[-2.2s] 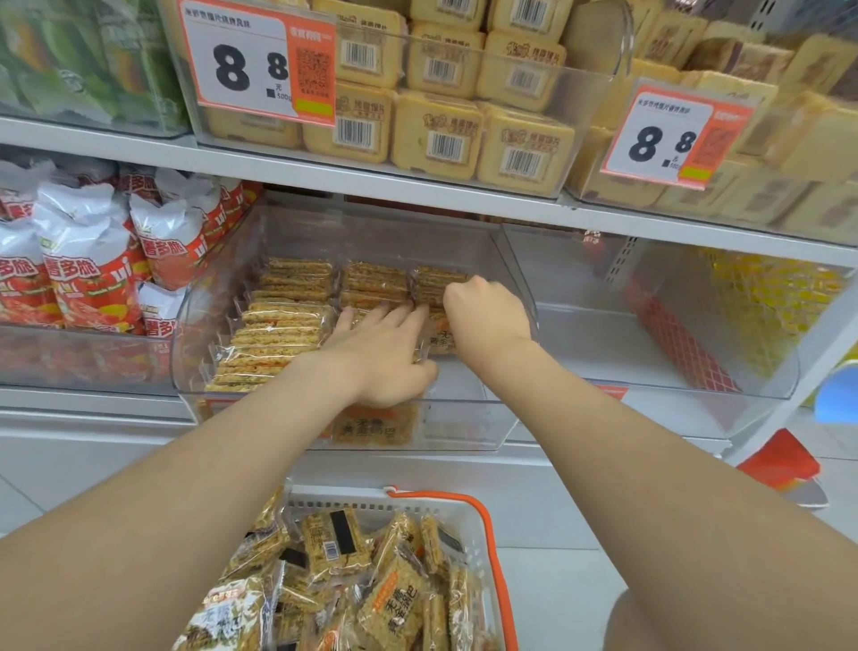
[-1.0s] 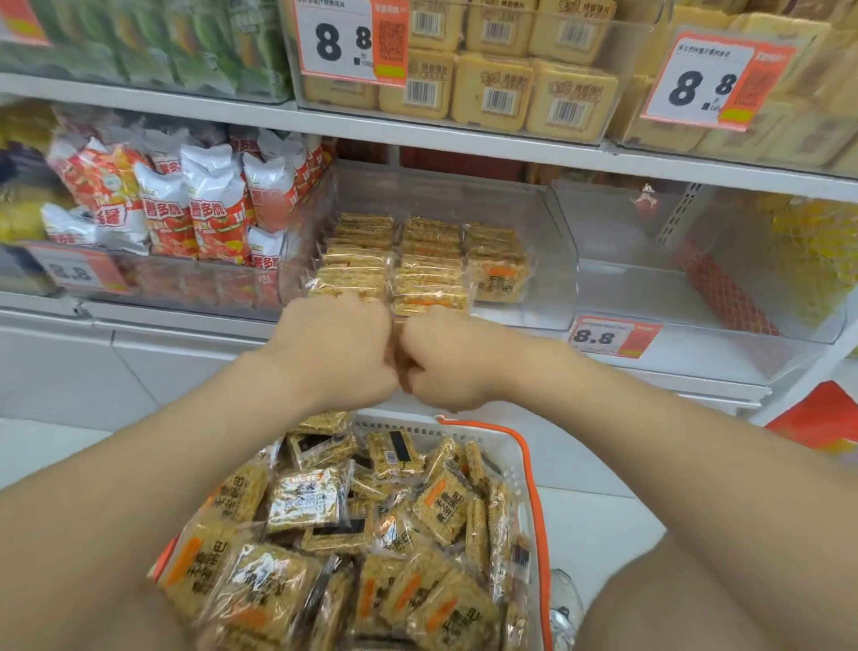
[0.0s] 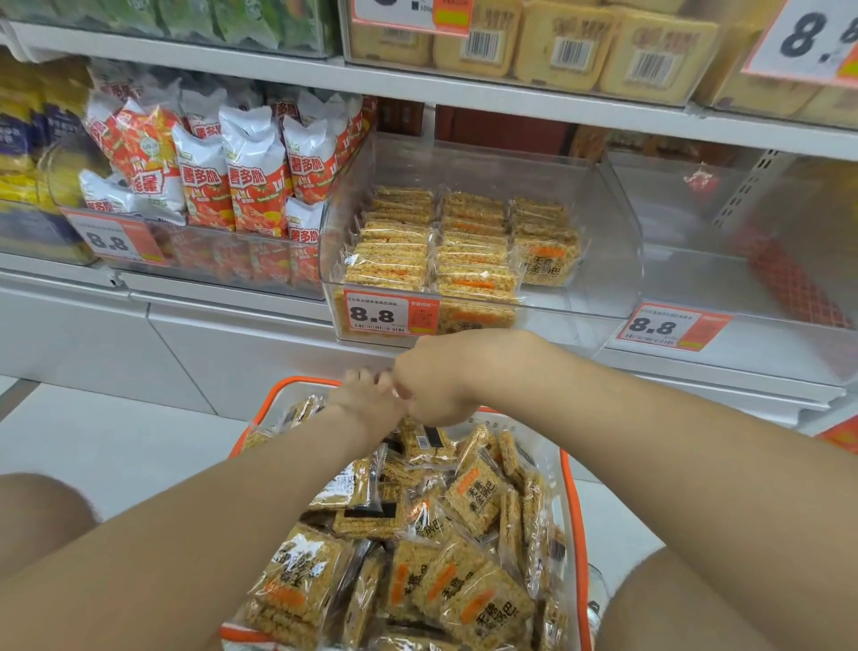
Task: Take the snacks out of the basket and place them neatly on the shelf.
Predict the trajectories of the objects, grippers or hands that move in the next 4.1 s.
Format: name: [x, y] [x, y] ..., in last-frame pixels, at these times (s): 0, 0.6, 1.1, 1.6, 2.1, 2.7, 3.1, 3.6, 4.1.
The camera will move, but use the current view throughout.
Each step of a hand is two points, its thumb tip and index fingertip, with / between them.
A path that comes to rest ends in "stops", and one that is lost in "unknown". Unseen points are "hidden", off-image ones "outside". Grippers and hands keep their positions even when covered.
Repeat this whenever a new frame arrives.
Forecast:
clear-wrapped rice cracker pack with orange label: hidden [478, 402] [487, 291] [506, 234] [514, 255] [552, 240] [533, 252] [540, 267] [554, 275]
left hand: [378, 420]/[387, 397] [498, 401]/[469, 378] [457, 221]/[462, 261] [485, 222]/[481, 232] [502, 231]/[519, 195] [527, 270]/[507, 244] [525, 280]/[494, 256] [521, 279]/[491, 259] [515, 266]/[495, 265]
right hand: [425, 395]/[441, 399] [515, 396]/[542, 402] [517, 258]/[500, 287] [526, 220]/[541, 223] [535, 228]/[512, 214] [570, 228]/[555, 196] [564, 246]/[540, 220] [580, 248]/[561, 243] [560, 236]/[545, 248]

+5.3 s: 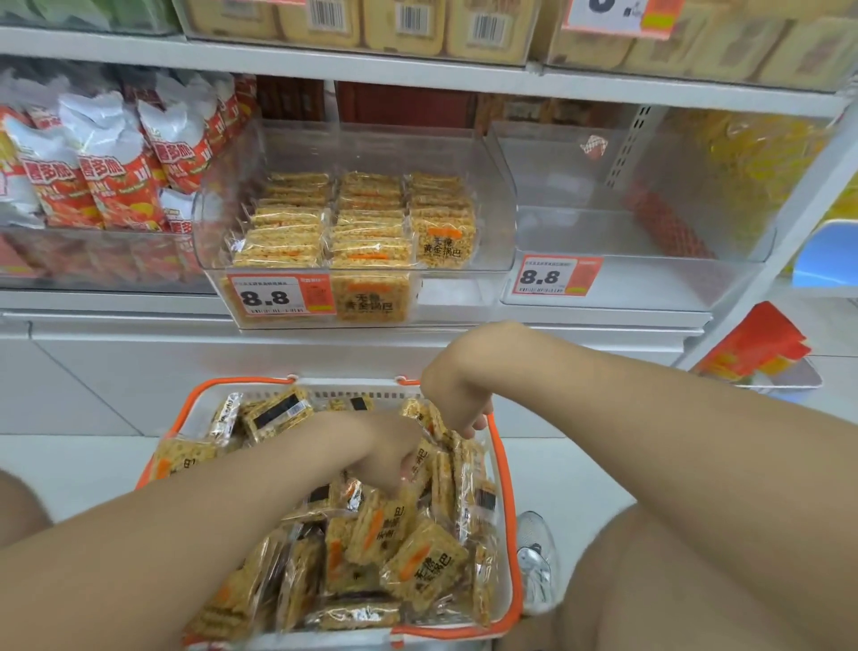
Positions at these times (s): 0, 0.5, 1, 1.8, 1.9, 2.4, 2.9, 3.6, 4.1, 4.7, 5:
clear-wrapped rice cracker pack with orange label: [382, 523] [388, 389] [375, 247] [427, 183] [433, 162] [434, 198] [432, 234] [429, 239] [436, 242] [445, 246] [445, 246]
clear-wrapped rice cracker pack with orange label: [424, 564] [424, 564] [424, 564] [424, 564] [424, 564] [424, 564] [424, 564] [424, 564] [424, 564] [428, 581] [429, 576]
left hand: [397, 483]/[391, 476] [401, 340]/[418, 335] [357, 204]/[357, 224] [391, 190]/[387, 161] [382, 207]/[382, 186] [399, 245]/[383, 248] [397, 247]/[381, 251] [390, 250]/[387, 239] [384, 260]/[377, 257] [425, 551]/[403, 529] [445, 555]/[429, 513]
right hand: [465, 426]/[477, 431] [422, 338]/[456, 348] [411, 212]/[428, 253] [438, 164]/[430, 157] [455, 153]/[449, 142] [449, 182]/[440, 175] [448, 223]/[447, 217] [467, 231]/[448, 211] [431, 226]/[450, 242] [463, 424]/[474, 429] [456, 406]/[462, 417]

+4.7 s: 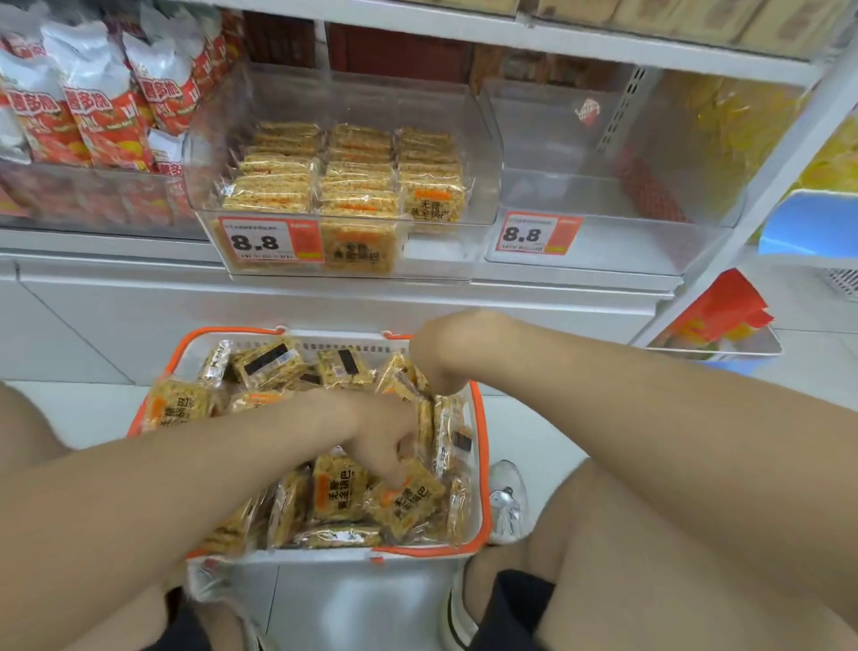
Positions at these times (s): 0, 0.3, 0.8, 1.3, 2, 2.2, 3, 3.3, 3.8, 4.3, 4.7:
clear-wrapped rice cracker pack with orange label: [405, 498] [407, 498] [388, 354] [380, 192] [427, 108] [427, 144] [425, 197] [420, 203] [433, 210] stops
left hand: [404, 481]/[385, 463] [423, 487]/[410, 452] [421, 335]/[414, 331] [358, 157]/[356, 163] [360, 146]/[372, 144] [396, 190]/[390, 191] [390, 196]/[373, 206] [386, 192]/[375, 207] [379, 190]/[374, 190] [411, 333]/[388, 343] [396, 436]/[476, 418]
right hand: [443, 370]/[453, 373] [437, 352]/[442, 362] [426, 309]/[447, 313] [418, 170]/[431, 207] [443, 101]/[437, 101] [436, 136]/[436, 129] [427, 202]/[437, 191] [443, 193]/[443, 182] [436, 175]/[422, 192] [454, 275]/[461, 283] [452, 313]/[461, 324]

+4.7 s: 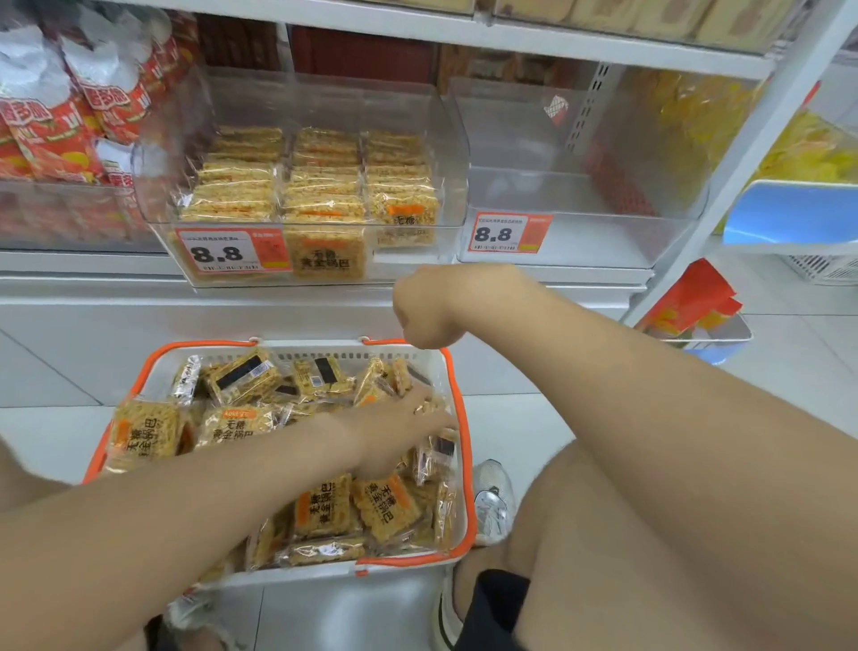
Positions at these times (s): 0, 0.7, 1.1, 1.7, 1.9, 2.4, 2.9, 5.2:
clear-wrapped rice cracker pack with orange label: [437, 450] [432, 339] [356, 236] [382, 140] [399, 165] [402, 160] [395, 190] [410, 226]
clear-wrapped rice cracker pack with orange label: [446, 511] [446, 511] hidden hidden hidden hidden hidden [455, 472]
left hand: [376, 444]/[457, 420] [412, 318]/[416, 325] [309, 195]/[323, 223] [319, 159]/[328, 144] [376, 219]/[365, 190] [372, 233]/[351, 227] [373, 230]/[349, 219] [446, 461]/[458, 454]
right hand: [426, 317]/[434, 328] [435, 280]/[432, 281] [361, 217]/[359, 203] [411, 123]/[401, 117] [420, 142]/[413, 130] [421, 127]/[413, 120] [406, 165]/[414, 172] [456, 307]/[464, 320]

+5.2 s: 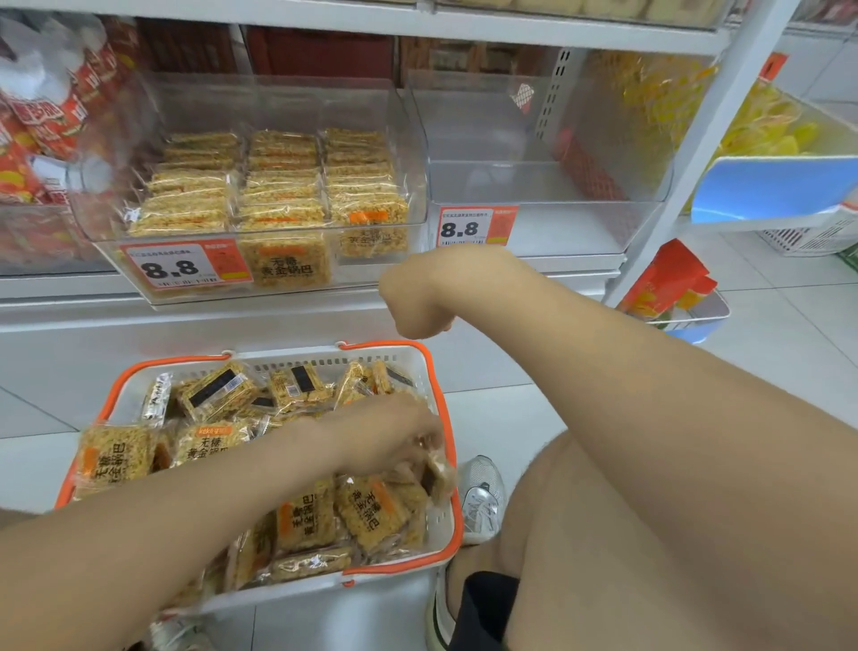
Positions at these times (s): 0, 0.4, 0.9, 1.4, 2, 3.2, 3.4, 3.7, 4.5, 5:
clear-wrapped rice cracker pack with orange label: [434, 472] [395, 321] [326, 219] [332, 139] [353, 186] [367, 233] [369, 240] stops
clear-wrapped rice cracker pack with orange label: [351, 418] [351, 418] [351, 418] [351, 418] [351, 418] [351, 418] [351, 418] [351, 418] [361, 414] [360, 377]
left hand: [424, 462]/[437, 454] [375, 286]/[369, 283] [279, 167]/[299, 190] [306, 181]/[310, 171] [305, 240]/[306, 218] [291, 236]/[283, 229] [328, 317]/[312, 319] [343, 427]/[342, 414] [349, 429]/[349, 424] [336, 378]/[357, 359]
right hand: [421, 305]/[429, 318] [417, 286]/[410, 258] [343, 234]/[339, 218] [357, 140]/[348, 116] [390, 173]/[331, 130] [340, 214]/[342, 247] [378, 330]/[393, 349] [387, 357]/[410, 370] [355, 351]/[384, 361] [376, 328]/[390, 337]

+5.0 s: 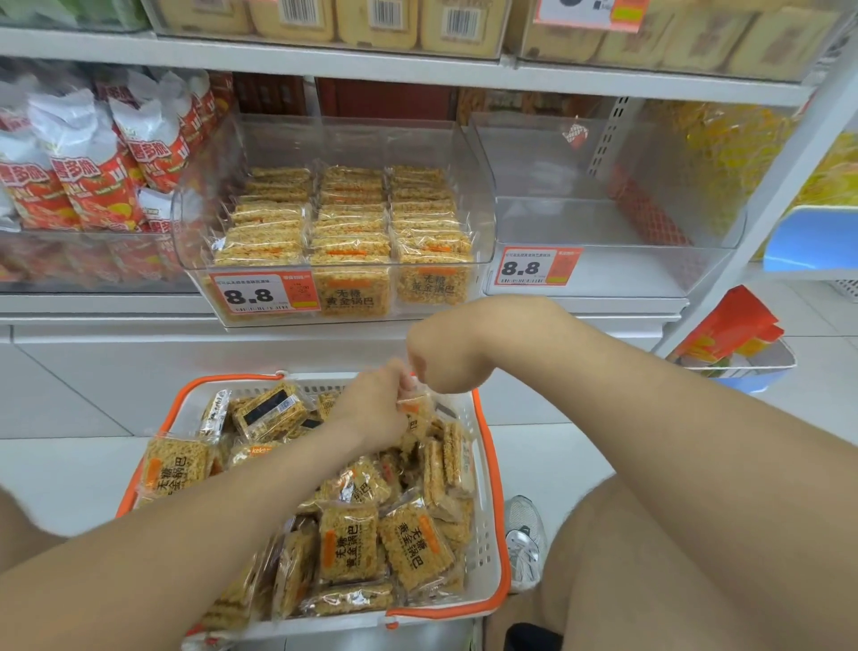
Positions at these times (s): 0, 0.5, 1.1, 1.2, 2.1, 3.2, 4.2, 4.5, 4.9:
clear-wrapped rice cracker pack with orange label: [413, 409] [416, 326] [418, 155] [414, 172] [419, 259] [428, 261] [427, 260] [430, 265] [422, 263]
left hand: [389, 409]/[410, 391] [415, 300]/[407, 280] [368, 236]/[385, 223] [378, 250]/[390, 247] [390, 264]/[381, 257] [397, 239]/[406, 243] [410, 239]/[420, 245] [410, 238]/[410, 249] [419, 291]/[402, 253]
right hand: [439, 365]/[454, 376] [454, 292]/[466, 308] [457, 145]/[455, 143] [449, 162]/[449, 160] [426, 242]/[427, 231] [453, 246]/[453, 243] [466, 243]/[449, 250] [464, 239]/[442, 255] [455, 274]/[455, 264]

